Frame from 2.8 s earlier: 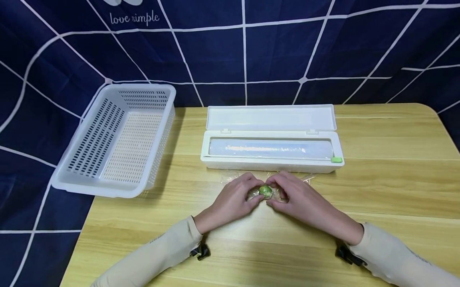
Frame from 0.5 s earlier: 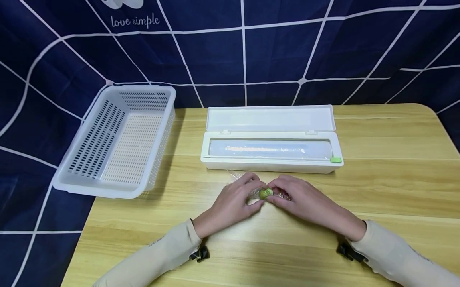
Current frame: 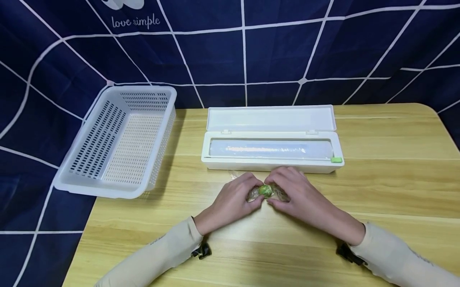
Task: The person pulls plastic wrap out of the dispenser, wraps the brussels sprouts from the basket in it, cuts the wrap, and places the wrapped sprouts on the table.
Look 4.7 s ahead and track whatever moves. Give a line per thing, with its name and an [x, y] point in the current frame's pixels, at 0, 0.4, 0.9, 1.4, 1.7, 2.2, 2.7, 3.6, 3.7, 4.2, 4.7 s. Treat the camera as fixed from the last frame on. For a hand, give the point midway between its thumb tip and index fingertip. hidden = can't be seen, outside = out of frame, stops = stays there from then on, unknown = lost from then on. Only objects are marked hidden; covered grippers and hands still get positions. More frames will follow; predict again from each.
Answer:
clear plastic wrap sheet: [265, 192] [262, 192] [261, 193] [263, 196] [263, 203] [263, 202] [261, 204] [258, 199] [255, 199] [260, 202] [256, 200]

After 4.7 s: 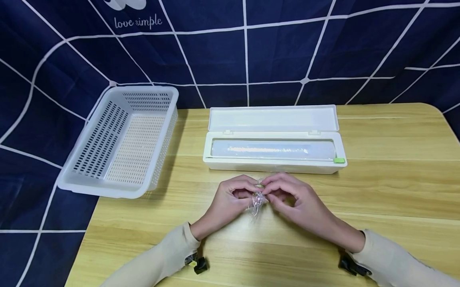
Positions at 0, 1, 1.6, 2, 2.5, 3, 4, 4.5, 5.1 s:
clear plastic wrap sheet: [258, 200] [260, 187] stops
left hand: [269, 197] [268, 192] [272, 198] [270, 195] [268, 194] [269, 194] [264, 187] [268, 193] [267, 193]
right hand: [272, 201] [272, 199] [269, 199] [269, 198] [270, 196] [268, 194] [264, 193] [265, 192] [266, 190]

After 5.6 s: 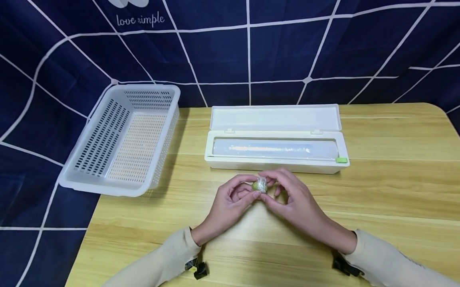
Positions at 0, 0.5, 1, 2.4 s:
green brussels sprout: [259, 186] [259, 187] [259, 186] [264, 198]
clear plastic wrap sheet: [262, 185] [260, 186] [258, 186] [264, 198]
left hand: [265, 188] [267, 189] [265, 189] [272, 202]
right hand: [267, 188] [266, 191] [266, 190] [273, 202]

